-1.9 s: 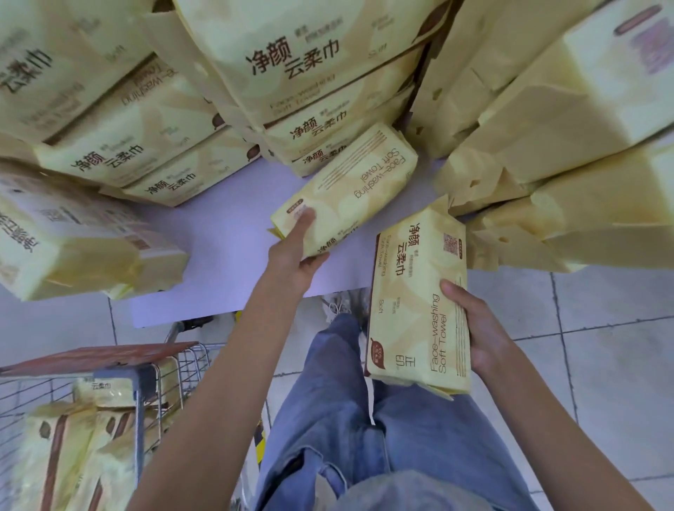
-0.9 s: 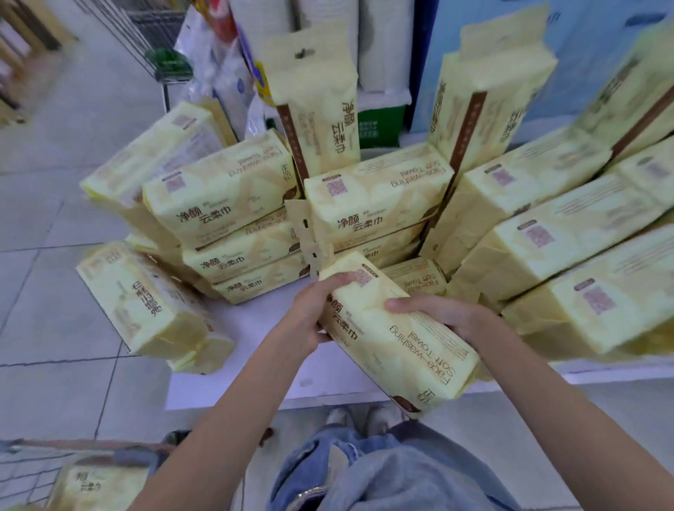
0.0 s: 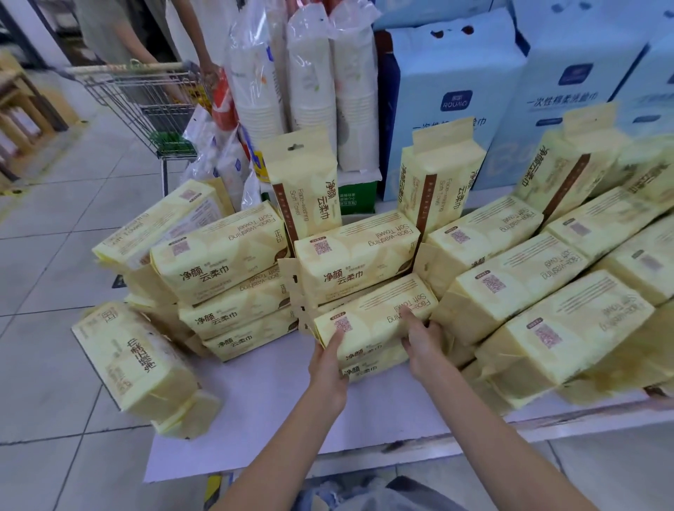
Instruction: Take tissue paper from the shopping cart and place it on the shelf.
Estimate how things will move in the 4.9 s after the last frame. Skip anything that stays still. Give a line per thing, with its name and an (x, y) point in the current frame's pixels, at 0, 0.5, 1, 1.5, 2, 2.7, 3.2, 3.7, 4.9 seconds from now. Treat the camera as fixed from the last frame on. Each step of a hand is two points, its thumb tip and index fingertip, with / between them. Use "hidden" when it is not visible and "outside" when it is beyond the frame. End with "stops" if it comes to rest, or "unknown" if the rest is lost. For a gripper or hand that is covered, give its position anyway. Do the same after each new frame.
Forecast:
yellow tissue pack: (374, 319) (376, 324) (376, 340) stops
left hand: (345, 329)/(337, 325) (330, 336)/(320, 343) (314, 441)/(308, 426) outside outside outside outside outside outside
right hand: (399, 305)/(414, 313) (387, 333)/(396, 329) (374, 419)/(377, 397) outside/(403, 489) outside outside outside outside outside

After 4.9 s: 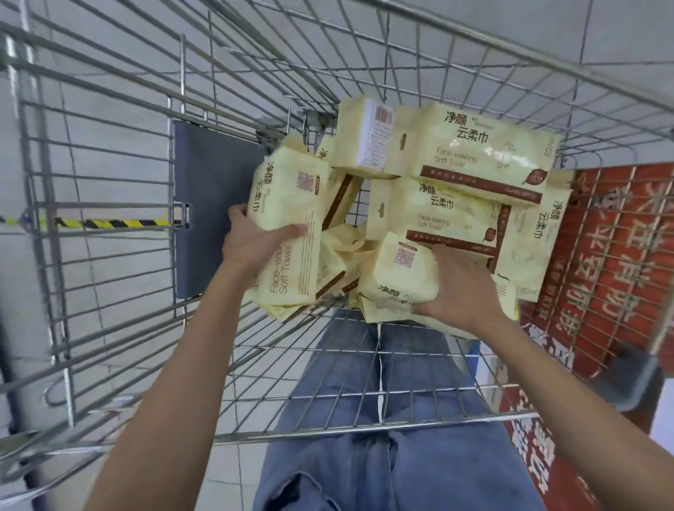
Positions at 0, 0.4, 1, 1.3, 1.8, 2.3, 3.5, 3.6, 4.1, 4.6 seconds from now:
yellow tissue pack: (289, 223) (292, 268) (312, 397) (392, 493) outside outside outside outside outside outside
yellow tissue pack: (432, 282) (443, 275) (573, 387) outside outside outside outside outside outside outside
left hand: (304, 225)/(254, 206) (315, 277)/(251, 239) (321, 424)/(314, 325) outside/(406, 405) outside outside outside outside outside outside
right hand: (407, 306)/(427, 251) (418, 309)/(467, 240) (551, 494)/(655, 385) outside outside outside outside outside outside outside

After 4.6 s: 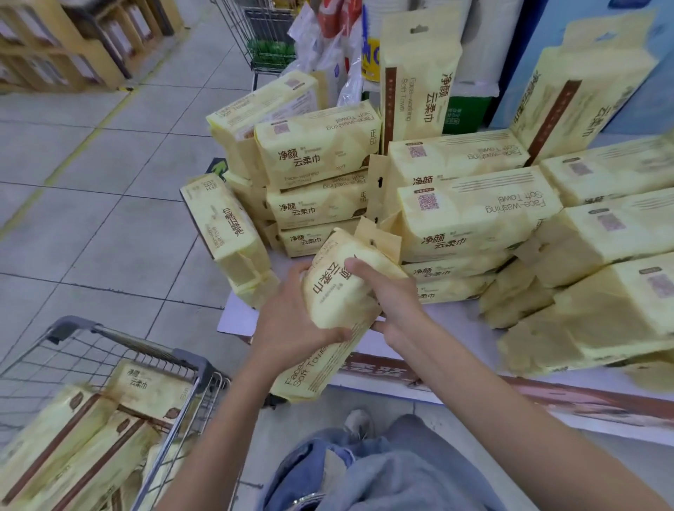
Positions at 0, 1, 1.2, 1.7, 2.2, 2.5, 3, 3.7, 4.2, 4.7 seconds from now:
yellow tissue pack: (337, 311) (401, 352) (403, 351) (388, 325) (431, 311) (444, 314) (446, 316) (431, 328) stops
left hand: (358, 334)/(319, 266) (363, 298)/(370, 295) (364, 308)/(366, 304) (352, 323)/(347, 313) (403, 347)/(390, 318) (417, 341)/(396, 316) (407, 350)/(369, 318) outside outside outside
right hand: (343, 262)/(371, 261) (383, 330)/(388, 302) (380, 306)/(378, 298) (445, 317)/(427, 342) (460, 310)/(476, 305) (470, 314)/(480, 316) (474, 318)/(476, 324) (397, 464)/(384, 436) outside outside

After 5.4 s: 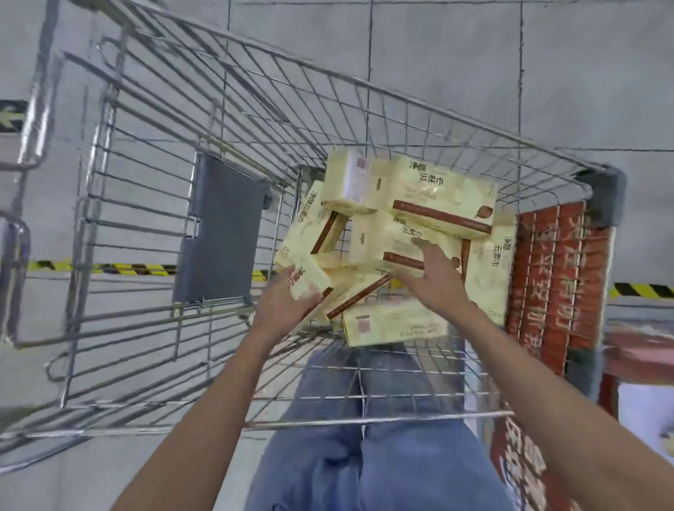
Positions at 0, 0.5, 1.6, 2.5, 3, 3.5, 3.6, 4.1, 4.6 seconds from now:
yellow tissue pack: (300, 290) (302, 290) (296, 275) (281, 271) (407, 361) outside outside outside outside
yellow tissue pack: (405, 248) (403, 245) (409, 237) (485, 315) outside outside outside outside outside
left hand: (322, 292)/(293, 266) (335, 298)/(299, 258) (320, 275)/(280, 240) (273, 323)/(244, 239) outside/(394, 316) outside outside outside outside
right hand: (391, 265)/(412, 235) (391, 268)/(407, 219) (389, 268)/(428, 199) (437, 338)/(538, 285) outside outside outside outside outside

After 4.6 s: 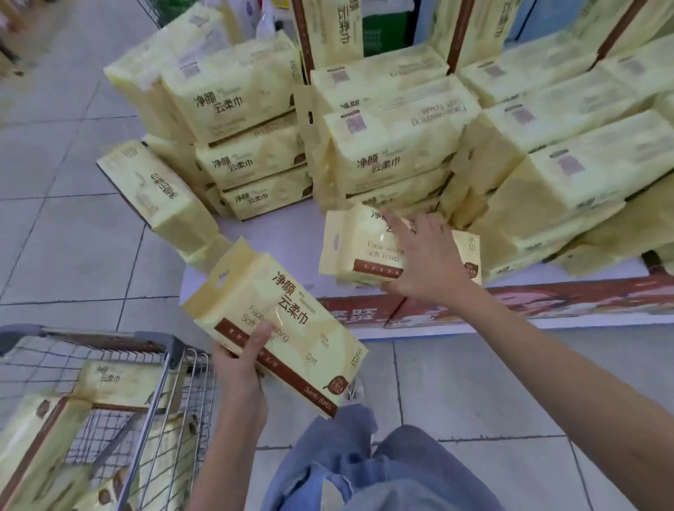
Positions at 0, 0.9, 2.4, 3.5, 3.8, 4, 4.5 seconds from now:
yellow tissue pack: (282, 329) (286, 282) (300, 280) (396, 170) (403, 180) (408, 185) (421, 183)
yellow tissue pack: (405, 248) (395, 241) (405, 224) (404, 246) stops
left hand: (273, 325)/(244, 304) (280, 283)/(255, 273) (281, 272)/(260, 264) (366, 170)/(327, 160) (371, 225)/(344, 199) (379, 245)/(354, 214) (388, 241)/(351, 203)
right hand: (374, 286)/(385, 208) (381, 262)/(370, 235) (408, 263)/(392, 205) (485, 141)/(437, 157) (475, 142)/(455, 153) (473, 140)/(465, 140) (468, 164)/(479, 168)

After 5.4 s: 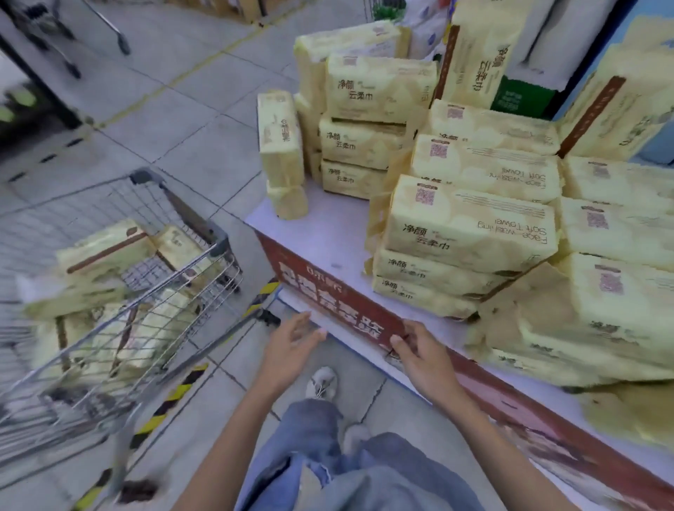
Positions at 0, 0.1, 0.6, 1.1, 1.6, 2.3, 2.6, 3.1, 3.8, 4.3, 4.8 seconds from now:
yellow tissue pack: (68, 295) (68, 295) (68, 295) (68, 295) (68, 295) (56, 301) (55, 302) (30, 317) outside (105, 245) (207, 229)
yellow tissue pack: (105, 250) (105, 250) (105, 250) (105, 250) (105, 250) (103, 248) (106, 252) (87, 244) (40, 216) (168, 276) (294, 239)
left hand: (322, 331)/(313, 310) (299, 361)/(289, 342) outside/(150, 508) (18, 419)/(6, 407) outside (49, 286)/(32, 308) (51, 286)/(38, 307) outside outside (27, 247)/(44, 246) (159, 216)/(165, 222)
right hand: (391, 333)/(401, 318) (373, 354)/(382, 336) (227, 411)/(227, 387) (122, 355)/(128, 334) (53, 235)/(62, 226) (116, 262)/(99, 233) (118, 265)/(101, 238) (93, 256)/(93, 226) (40, 246)/(75, 183) (139, 315)/(215, 262) (269, 267)/(337, 236)

